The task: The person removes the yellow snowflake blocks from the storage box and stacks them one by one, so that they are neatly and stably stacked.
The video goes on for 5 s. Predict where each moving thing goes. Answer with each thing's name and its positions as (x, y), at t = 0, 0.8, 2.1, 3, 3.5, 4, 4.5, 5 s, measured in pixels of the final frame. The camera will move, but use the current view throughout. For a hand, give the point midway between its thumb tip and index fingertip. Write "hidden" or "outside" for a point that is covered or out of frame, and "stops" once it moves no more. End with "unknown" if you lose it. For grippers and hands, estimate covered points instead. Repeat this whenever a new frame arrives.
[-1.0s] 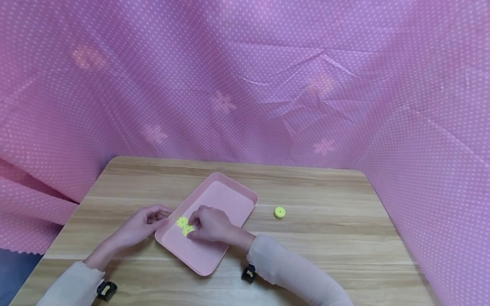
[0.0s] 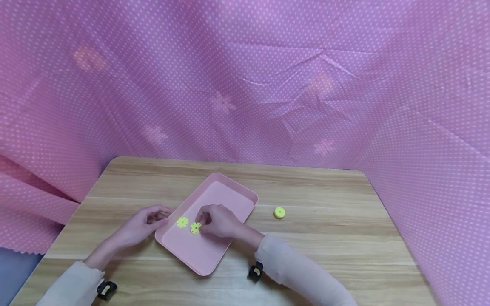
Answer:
yellow snowflake block: (196, 228) (210, 222) (272, 207) (279, 215) stops
right hand: (197, 226) (211, 219) (273, 205) (280, 213) (282, 217) (282, 216) (272, 209) (238, 212)

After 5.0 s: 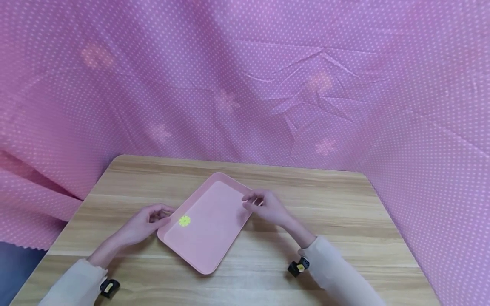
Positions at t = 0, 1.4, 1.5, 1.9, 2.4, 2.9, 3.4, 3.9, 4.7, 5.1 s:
yellow snowflake block: (185, 221) (185, 221) (185, 221) (185, 219) (186, 220) (188, 222) (191, 221) (199, 213) (230, 202) (245, 199)
right hand: (240, 203) (186, 219) (186, 219) (186, 221) (186, 221) (187, 222) (192, 218) (200, 210) (230, 199) (246, 198)

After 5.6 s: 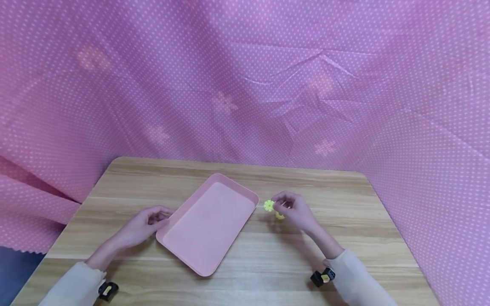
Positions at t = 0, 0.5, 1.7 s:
yellow snowflake block: (269, 206) (280, 212) (279, 210)
right hand: (270, 204) (280, 210) (280, 209)

